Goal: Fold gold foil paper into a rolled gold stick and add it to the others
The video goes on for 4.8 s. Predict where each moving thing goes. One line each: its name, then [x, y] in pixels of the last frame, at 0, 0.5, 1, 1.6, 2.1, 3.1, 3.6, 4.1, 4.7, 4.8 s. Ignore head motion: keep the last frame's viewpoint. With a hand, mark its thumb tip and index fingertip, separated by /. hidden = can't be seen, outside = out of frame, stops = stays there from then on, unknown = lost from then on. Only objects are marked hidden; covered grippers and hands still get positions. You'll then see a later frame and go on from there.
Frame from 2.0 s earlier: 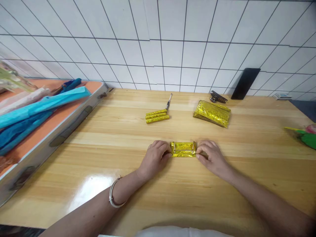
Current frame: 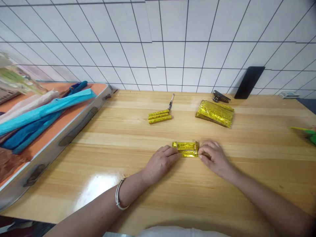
left hand: [175, 159]/[184, 155] [179, 162]/[186, 158] [181, 171]/[185, 162] [184, 179]/[185, 164] [182, 179]/[186, 164] [183, 178]/[183, 162] [182, 180]/[181, 160] [182, 181]/[182, 159] [187, 181]/[183, 157] [187, 181]/[183, 156]
right hand: [201, 155]/[200, 156] [201, 155]/[199, 155] [200, 161]/[190, 157] [196, 168]/[191, 157] [196, 168]/[191, 158] [196, 167]/[191, 158] [202, 167]/[195, 160] [207, 169]/[200, 161] [202, 168]/[195, 155] [202, 169]/[195, 154]

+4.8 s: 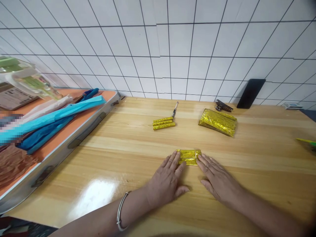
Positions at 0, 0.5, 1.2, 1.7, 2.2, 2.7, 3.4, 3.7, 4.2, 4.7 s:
left hand: [189, 190]/[186, 164] [188, 191]/[185, 161] [189, 192]/[185, 161] [189, 191]/[185, 161] [188, 193]/[186, 161] [187, 196]/[187, 160] [178, 177]/[185, 161] [177, 179]/[184, 161] [177, 176]/[184, 161] [179, 166]/[185, 161]
right hand: [204, 178]/[197, 162] [205, 181]/[197, 162] [203, 177]/[197, 160] [202, 177]/[198, 160] [203, 176]/[197, 159] [201, 177]/[197, 160] [201, 174]/[195, 156] [202, 175]/[196, 156] [205, 172]/[197, 157] [203, 166]/[196, 157]

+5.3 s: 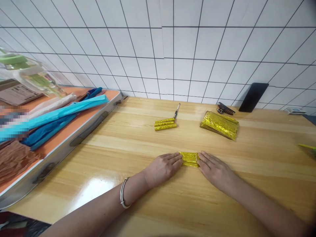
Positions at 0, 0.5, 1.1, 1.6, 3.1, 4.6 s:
left hand: [179, 167]/[184, 162] [176, 166]/[184, 161] [177, 163]/[180, 160] [176, 171]/[182, 167] [179, 172]/[181, 169] [176, 162]/[174, 165]
right hand: [203, 168]/[199, 162] [206, 167]/[199, 163] [206, 166]/[200, 162] [208, 172]/[201, 168] [207, 172]/[202, 169] [203, 162]/[206, 168]

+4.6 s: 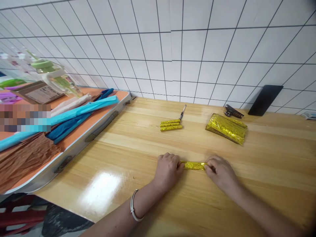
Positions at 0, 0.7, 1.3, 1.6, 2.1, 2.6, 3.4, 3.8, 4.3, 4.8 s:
gold foil sheet: [195, 165] [194, 165] [194, 165] [194, 165] [196, 166] [198, 166] [198, 166] [196, 165] [192, 164] [194, 150]
left hand: [180, 164]/[177, 167] [182, 163]/[183, 162] [182, 163]/[182, 163] [181, 163]/[183, 163] [189, 172]/[195, 169] [199, 186]/[198, 166] unknown
right hand: [207, 166]/[210, 172] [208, 166]/[208, 165] [207, 164]/[208, 167] [207, 163]/[208, 167] [207, 164]/[207, 167] [208, 164]/[209, 167] [209, 165]/[206, 163] [187, 191]/[189, 165] [196, 192]/[195, 167] [196, 169]/[196, 152]

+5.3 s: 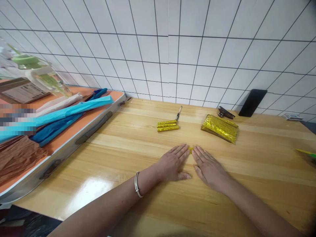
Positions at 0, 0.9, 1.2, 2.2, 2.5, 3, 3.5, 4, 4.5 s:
gold foil sheet: [191, 150] [197, 151] hidden hidden hidden hidden [187, 150] [188, 150] [190, 151]
right hand: [196, 166]/[193, 152] [176, 149]/[177, 138] [185, 148]/[185, 138] unknown

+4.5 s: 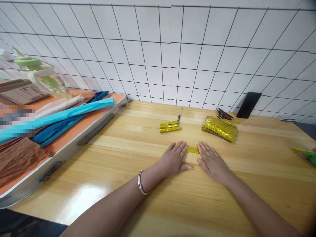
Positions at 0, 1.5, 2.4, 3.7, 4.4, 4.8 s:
left hand: [192, 168]/[190, 147] [189, 167]/[187, 146] [196, 170]/[194, 150] [186, 167]/[189, 152] [200, 175]/[199, 153] [194, 171]/[192, 153]

